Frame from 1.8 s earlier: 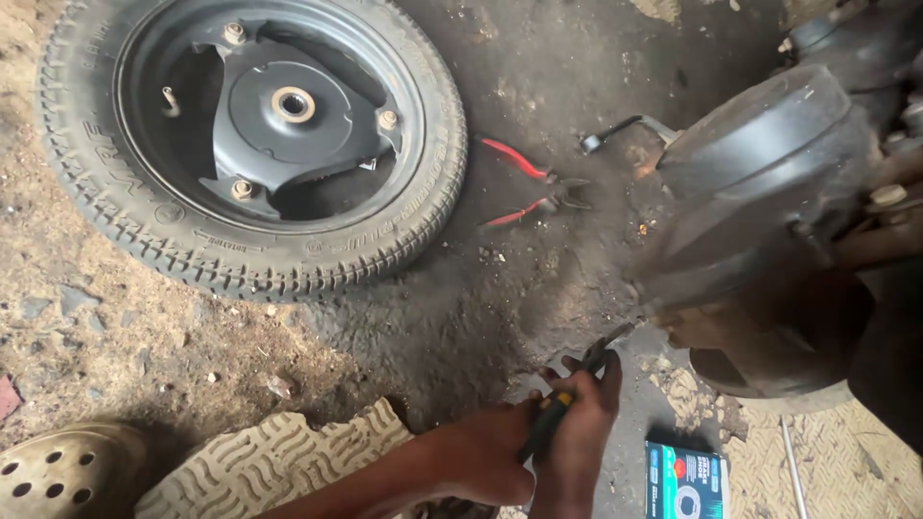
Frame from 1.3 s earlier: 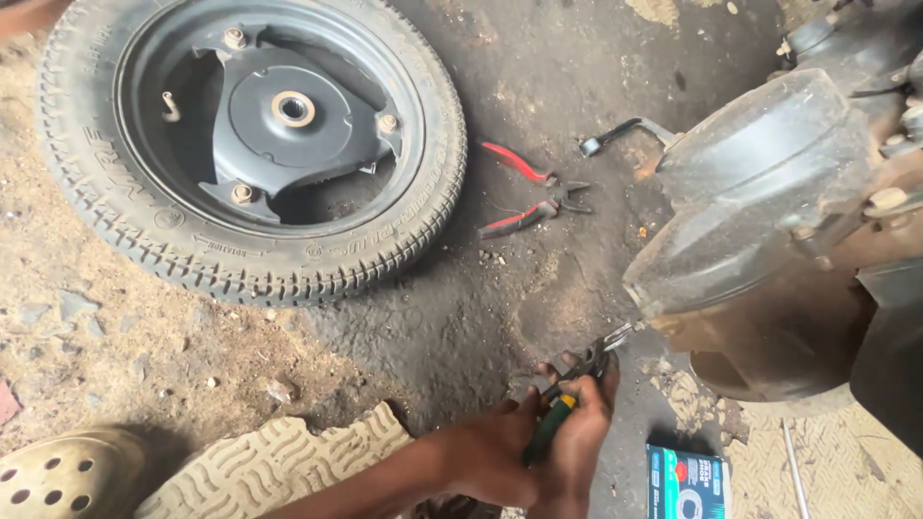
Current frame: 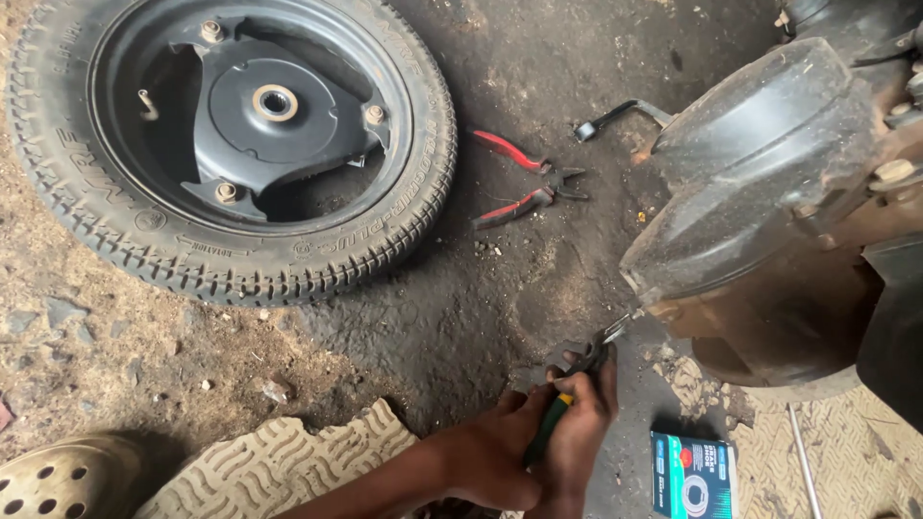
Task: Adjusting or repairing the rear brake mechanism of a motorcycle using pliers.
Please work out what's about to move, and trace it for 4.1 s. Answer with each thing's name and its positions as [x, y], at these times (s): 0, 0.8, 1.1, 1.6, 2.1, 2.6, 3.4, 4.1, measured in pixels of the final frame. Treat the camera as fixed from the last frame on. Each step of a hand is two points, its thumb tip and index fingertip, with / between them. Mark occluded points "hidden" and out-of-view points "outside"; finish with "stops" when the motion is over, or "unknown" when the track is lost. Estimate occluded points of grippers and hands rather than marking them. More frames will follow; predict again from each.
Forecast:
green and yellow handled pliers: [565, 396] [565, 394] [561, 390] [564, 389] [567, 382] [572, 379] [558, 371] [567, 378]
small silver open-ended spanner: hidden hidden hidden [586, 414] [634, 396] [644, 360] [627, 348] [671, 353]
left hand: [530, 492]/[536, 383] [540, 483]/[532, 381] [534, 451]/[504, 425] [533, 454]/[512, 462] [523, 446]/[505, 451] [514, 440]/[499, 439] [503, 443]/[494, 428] [480, 427]/[472, 416]
right hand: [568, 381]/[585, 342] [570, 377]/[595, 339] [564, 372]/[597, 334] [554, 419]/[574, 434] [626, 426]/[614, 418] [637, 374]/[636, 364] [621, 346]/[628, 340] [666, 370]/[676, 355]

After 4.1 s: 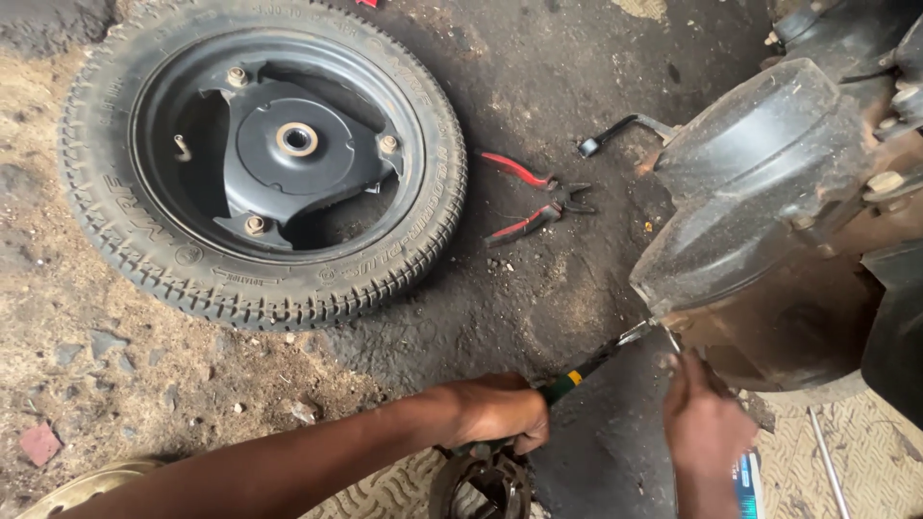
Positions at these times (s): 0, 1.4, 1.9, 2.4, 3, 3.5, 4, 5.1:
small silver open-ended spanner: [678, 350] [610, 295] [620, 300] [653, 339] hidden hidden [594, 328] [675, 413]
left hand: [493, 428]/[484, 418] [511, 442]/[497, 432] [515, 442]/[502, 430] [510, 441]/[499, 429] [513, 437]/[501, 429] [520, 429]/[508, 430] [524, 438]/[513, 435] [519, 440]/[513, 431]
right hand: [673, 366]/[683, 352] [613, 301]/[607, 295] [624, 312]/[620, 309] [660, 362]/[661, 348] [601, 346]/[604, 339] [535, 279]/[537, 275] [565, 345]/[567, 317] [665, 409]/[698, 407]

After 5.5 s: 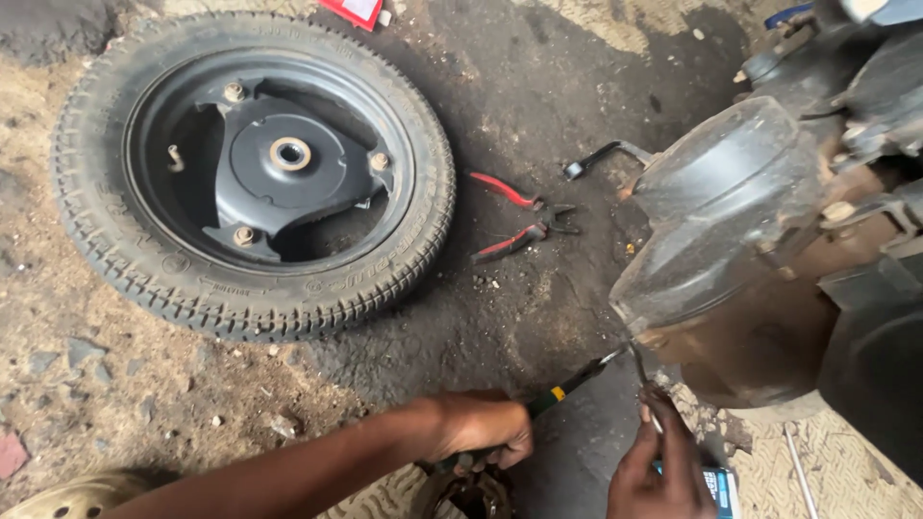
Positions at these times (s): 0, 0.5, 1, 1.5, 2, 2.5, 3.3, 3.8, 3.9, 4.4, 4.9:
small silver open-ended spanner: [646, 386] [659, 384] [659, 380] [641, 364] [578, 300] [587, 305] [583, 307] [579, 309] [552, 294] [665, 397] [662, 380]
left hand: [508, 460]/[501, 455] [512, 460]/[506, 456] [509, 460]/[506, 455] [511, 458]/[505, 455] [512, 455]/[501, 453] [520, 455]/[507, 458] [520, 460]/[505, 454] [518, 455]/[501, 449] [510, 455]/[497, 442] [512, 452]/[495, 446] [503, 452]/[494, 437]
right hand: [653, 414]/[655, 394] [666, 400]/[672, 384] [666, 390]/[673, 370] [647, 374]/[650, 353] [578, 317]/[572, 292] [582, 323]/[582, 317] [583, 321]/[582, 317] [565, 318]/[580, 317] [566, 320]/[558, 308] [650, 378]/[657, 370] [646, 363]/[658, 355]

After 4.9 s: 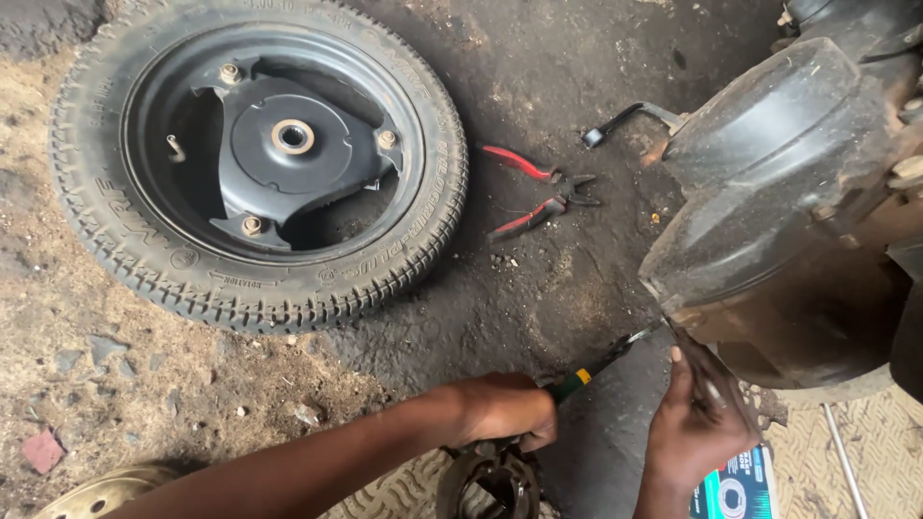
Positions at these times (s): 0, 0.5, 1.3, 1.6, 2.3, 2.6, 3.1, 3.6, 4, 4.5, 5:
green and yellow handled pliers: [583, 376] [580, 374] [584, 380] [586, 382] [584, 385] [580, 384] [562, 396] [577, 376] [579, 377] [576, 372] [571, 373]
small silver open-ended spanner: [698, 369] [615, 295] [544, 267] [687, 396] [606, 300] [583, 296] [540, 241] [683, 390] [680, 376] [614, 295] [552, 299]
left hand: [527, 447]/[517, 431] [534, 449]/[518, 435] [537, 446]/[521, 443] [540, 445]/[522, 445] [537, 451]/[520, 445] [532, 456]/[517, 451] [531, 448]/[515, 441] [527, 441]/[513, 436] [524, 442]/[519, 435] [524, 445]/[514, 439] [523, 444]/[507, 441]
right hand: [680, 351]/[694, 342] [635, 320]/[630, 290] [561, 292]/[559, 282] [674, 379]/[688, 367] [623, 326]/[618, 299] [605, 304]/[600, 303] [568, 269]/[563, 262] [675, 385]/[684, 367] [672, 374]/[680, 358] [618, 318]/[613, 293] [563, 279]/[558, 278]

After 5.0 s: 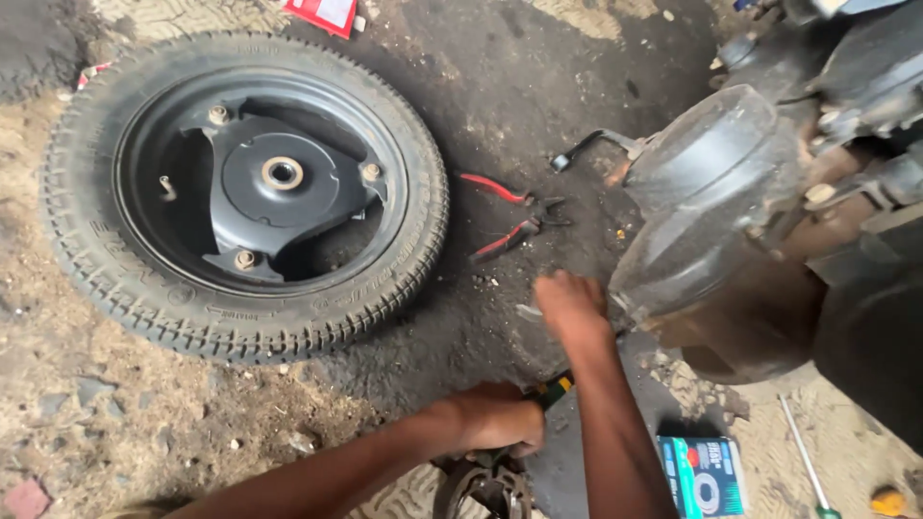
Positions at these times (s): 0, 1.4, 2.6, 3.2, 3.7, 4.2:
small silver open-ended spanner: [539, 314] [667, 377] hidden [579, 355] [633, 387] [665, 375]
right hand: [549, 295]/[544, 294] [669, 395]/[671, 378] [577, 303]/[575, 305] [569, 365]/[587, 347] [648, 347]/[644, 351] [647, 338]/[652, 343]

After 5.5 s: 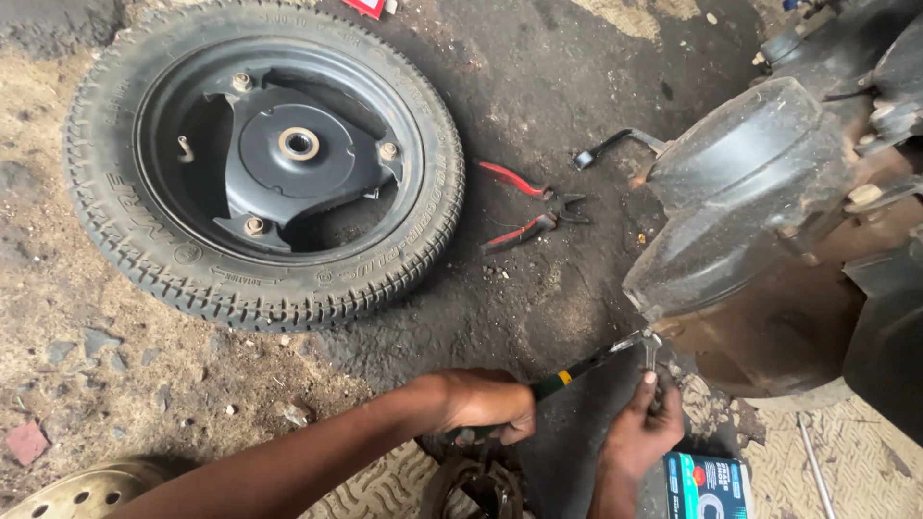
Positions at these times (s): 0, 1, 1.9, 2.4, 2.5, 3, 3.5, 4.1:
small silver open-ended spanner: [650, 369] [660, 352] [591, 280] [588, 301] [587, 305] [590, 319] [606, 349] [656, 358]
right hand: [649, 377]/[649, 370] [652, 358]/[667, 347] [586, 284]/[605, 287] [584, 302]/[615, 310] [594, 309]/[619, 320] [614, 318]/[620, 305] [665, 356]/[626, 336] [643, 361]/[647, 370]

